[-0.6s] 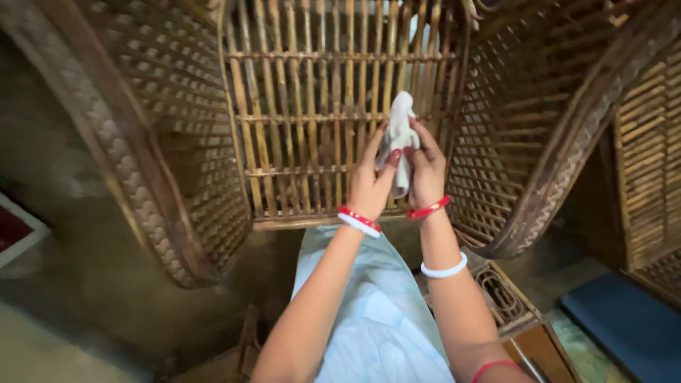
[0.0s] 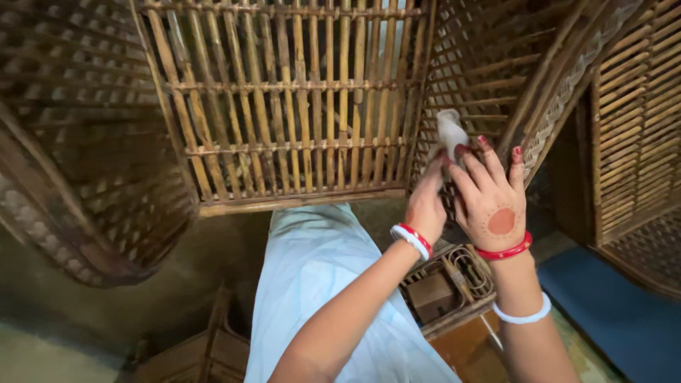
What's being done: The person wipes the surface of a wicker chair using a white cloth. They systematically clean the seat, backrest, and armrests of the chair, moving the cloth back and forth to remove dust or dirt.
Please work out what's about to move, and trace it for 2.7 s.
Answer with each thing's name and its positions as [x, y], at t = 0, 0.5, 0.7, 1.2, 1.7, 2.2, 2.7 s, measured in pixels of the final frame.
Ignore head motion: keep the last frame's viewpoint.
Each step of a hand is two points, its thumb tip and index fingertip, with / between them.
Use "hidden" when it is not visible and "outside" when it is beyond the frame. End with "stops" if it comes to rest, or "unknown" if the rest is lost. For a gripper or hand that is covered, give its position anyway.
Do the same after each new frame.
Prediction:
white cloth: [451, 134] [406, 146] [410, 151] [440, 178] [409, 176] [444, 168] [409, 153]
left hand: [434, 191]/[443, 161] [410, 195]/[410, 156] [416, 201]/[415, 162] [452, 243]/[452, 195] [428, 219]/[418, 181] [444, 231]/[447, 186] [421, 190]/[414, 157]
right hand: [460, 190]/[452, 162] [468, 185]/[452, 167] [470, 186]/[455, 169] [468, 181]/[455, 167] [472, 184]/[462, 170] [465, 174]/[476, 143] [465, 173]/[468, 148]

